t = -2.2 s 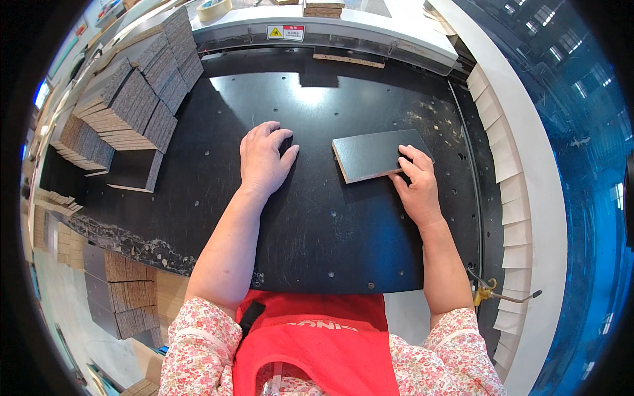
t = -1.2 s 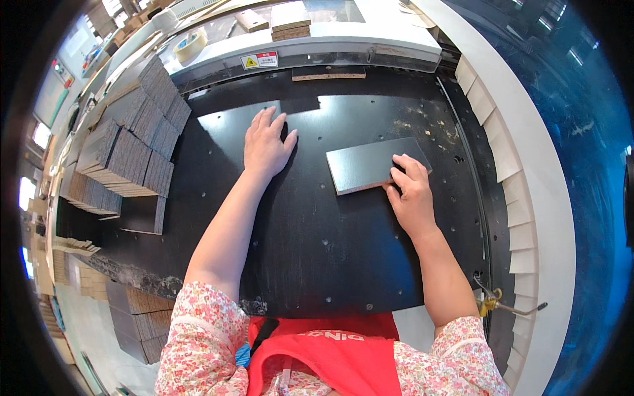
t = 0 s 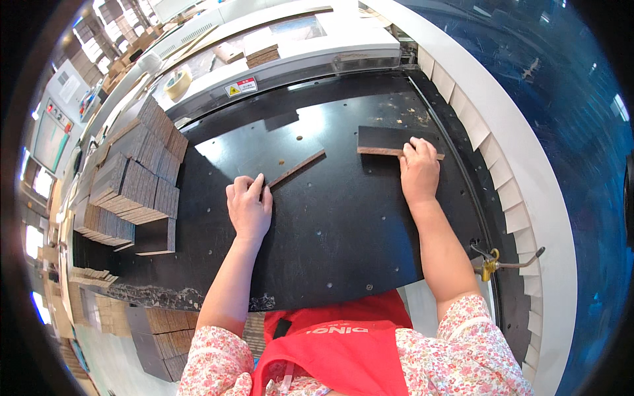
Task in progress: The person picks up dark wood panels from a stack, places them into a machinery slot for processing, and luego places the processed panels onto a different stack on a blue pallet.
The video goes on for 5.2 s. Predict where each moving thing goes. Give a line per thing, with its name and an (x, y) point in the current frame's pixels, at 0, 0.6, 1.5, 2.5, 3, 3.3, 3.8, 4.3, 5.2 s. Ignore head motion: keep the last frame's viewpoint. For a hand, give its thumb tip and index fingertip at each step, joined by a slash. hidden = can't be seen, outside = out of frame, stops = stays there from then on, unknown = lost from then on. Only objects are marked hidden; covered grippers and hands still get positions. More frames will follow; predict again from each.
dark rectangular wood panel: (396, 142) (392, 82) (393, 70) (391, 69) (395, 70) (392, 69) hidden hidden hidden
dark wood panel with two holes: (280, 158) (283, 154) (285, 152) (280, 153) (278, 154) (280, 155) (326, 157) (396, 113) (405, 100)
left hand: (265, 189)/(261, 177) (265, 198)/(261, 180) (265, 201)/(260, 181) (269, 199)/(263, 181) (271, 195)/(265, 177) (273, 195)/(264, 177) (305, 187)/(288, 147) (380, 136)/(361, 104) (374, 113)/(376, 109)
right hand: (403, 155)/(405, 146) (404, 92)/(404, 92) (375, 84)/(403, 82) (377, 83)/(403, 80) (380, 82)/(402, 80) (351, 122)/(365, 107) (375, 188)/(378, 176) (357, 191)/(359, 187) (354, 185)/(355, 188)

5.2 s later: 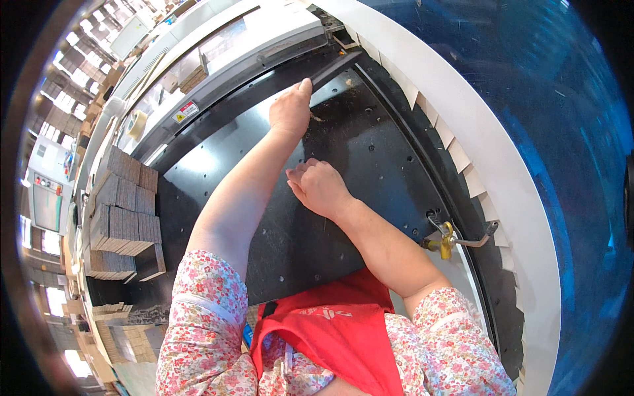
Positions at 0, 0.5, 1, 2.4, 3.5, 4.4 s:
dark wood panel with two holes: (329, 77) (308, 71) (266, 76) (225, 153) outside (219, 378)
left hand: (303, 99)/(306, 94) (283, 103)/(285, 101) (278, 95)/(274, 90) (212, 170)/(204, 160) outside (228, 385)/(229, 386)
right hand: (290, 178)/(295, 180) (289, 177)/(297, 182) (292, 179)/(292, 171) (304, 171)/(303, 163) (334, 123)/(336, 109) (335, 123)/(340, 109)

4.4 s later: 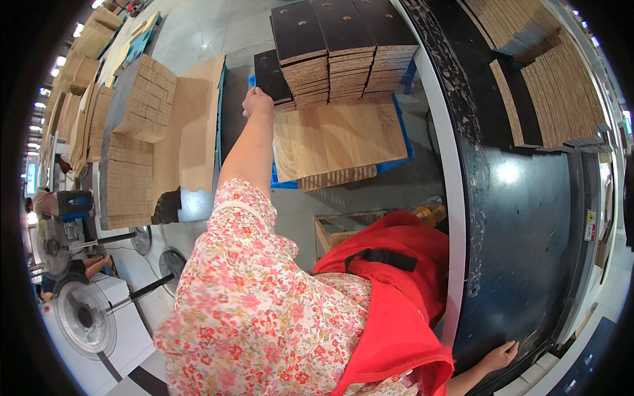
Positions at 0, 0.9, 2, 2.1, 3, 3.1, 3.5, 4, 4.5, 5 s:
yellow air blow gun: outside outside outside outside outside outside (453, 393) outside outside outside
left hand: (258, 89)/(256, 89) (260, 89)/(257, 87) (393, 54)/(394, 37) (424, 67)/(428, 53) (535, 188)/(538, 183) (534, 189)/(537, 183) (533, 190)/(537, 184) (535, 185)/(538, 179) (533, 189)/(536, 183) (540, 190)/(535, 183)
right hand: (514, 341)/(518, 343) (512, 341)/(516, 341) (515, 329)/(517, 329) (515, 329)/(517, 328) outside outside (432, 383)/(426, 389) outside (410, 386)/(411, 389) (518, 336)/(520, 336)

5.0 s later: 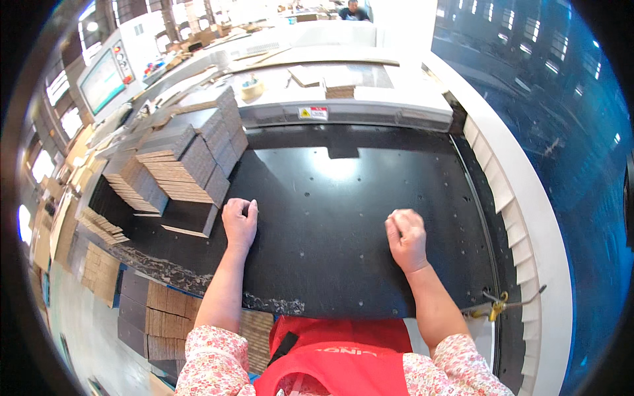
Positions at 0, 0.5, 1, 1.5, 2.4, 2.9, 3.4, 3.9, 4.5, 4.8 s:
left hand: (252, 203)/(246, 210) (132, 230)/(187, 222) unknown

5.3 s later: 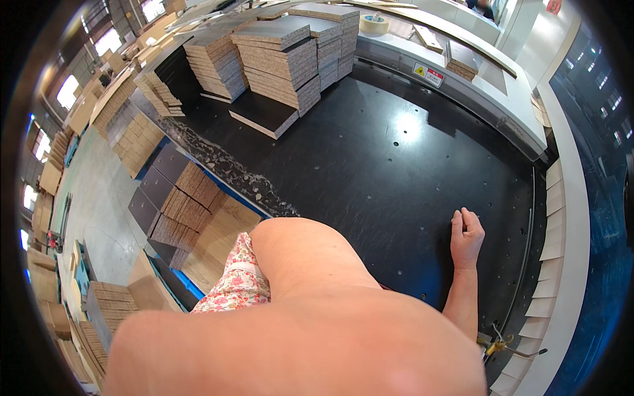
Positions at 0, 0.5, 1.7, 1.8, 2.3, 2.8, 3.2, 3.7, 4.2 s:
dark rectangular wood panel: (263, 113) (263, 113) (259, 109) (255, 106) (282, 109) (382, 129) (386, 145) (386, 133) (391, 131)
left hand: outside outside (268, 115)/(253, 119) (261, 113)/(256, 118) (268, 138)/(272, 136) (364, 132)/(357, 121) (361, 146)/(361, 136) (364, 155)/(370, 134) (369, 159)/(378, 145)
right hand: (458, 211)/(461, 221) (459, 211)/(461, 221) (458, 214)/(460, 217) (458, 214)/(460, 216) (457, 215)/(459, 216) (456, 214)/(458, 213) (438, 203)/(441, 202) (442, 204)/(446, 203) (443, 205)/(446, 202)

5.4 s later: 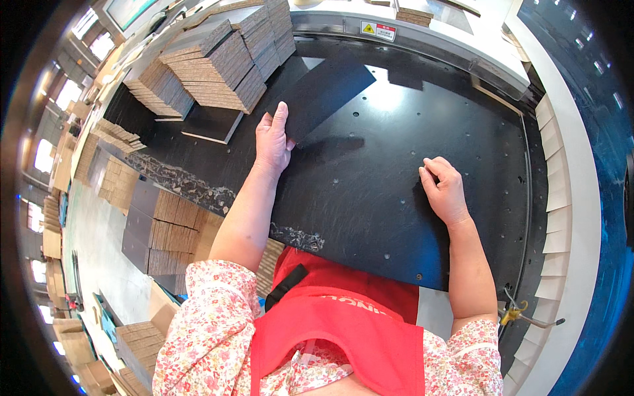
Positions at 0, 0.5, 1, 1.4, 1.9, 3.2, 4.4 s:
dark rectangular wood panel: (497, 93) (497, 93) (434, 62) (420, 75) (416, 137) (399, 118) (391, 117)
dark rectangular wood panel: (325, 95) (331, 94) (312, 81) (345, 63) (443, 101) (477, 111) (512, 105)
left hand: (283, 102)/(290, 107) (286, 104)/(295, 105) (287, 109)/(285, 101) (316, 89)/(311, 77) (418, 113)/(427, 91) (357, 133)/(358, 116) (355, 139)/(358, 119)
right hand: (423, 169)/(425, 164) (427, 159)/(429, 155) (434, 91)/(438, 81) (420, 92)/(422, 82) (457, 114)/(457, 108) (472, 122)/(481, 125) (491, 99)/(511, 116)

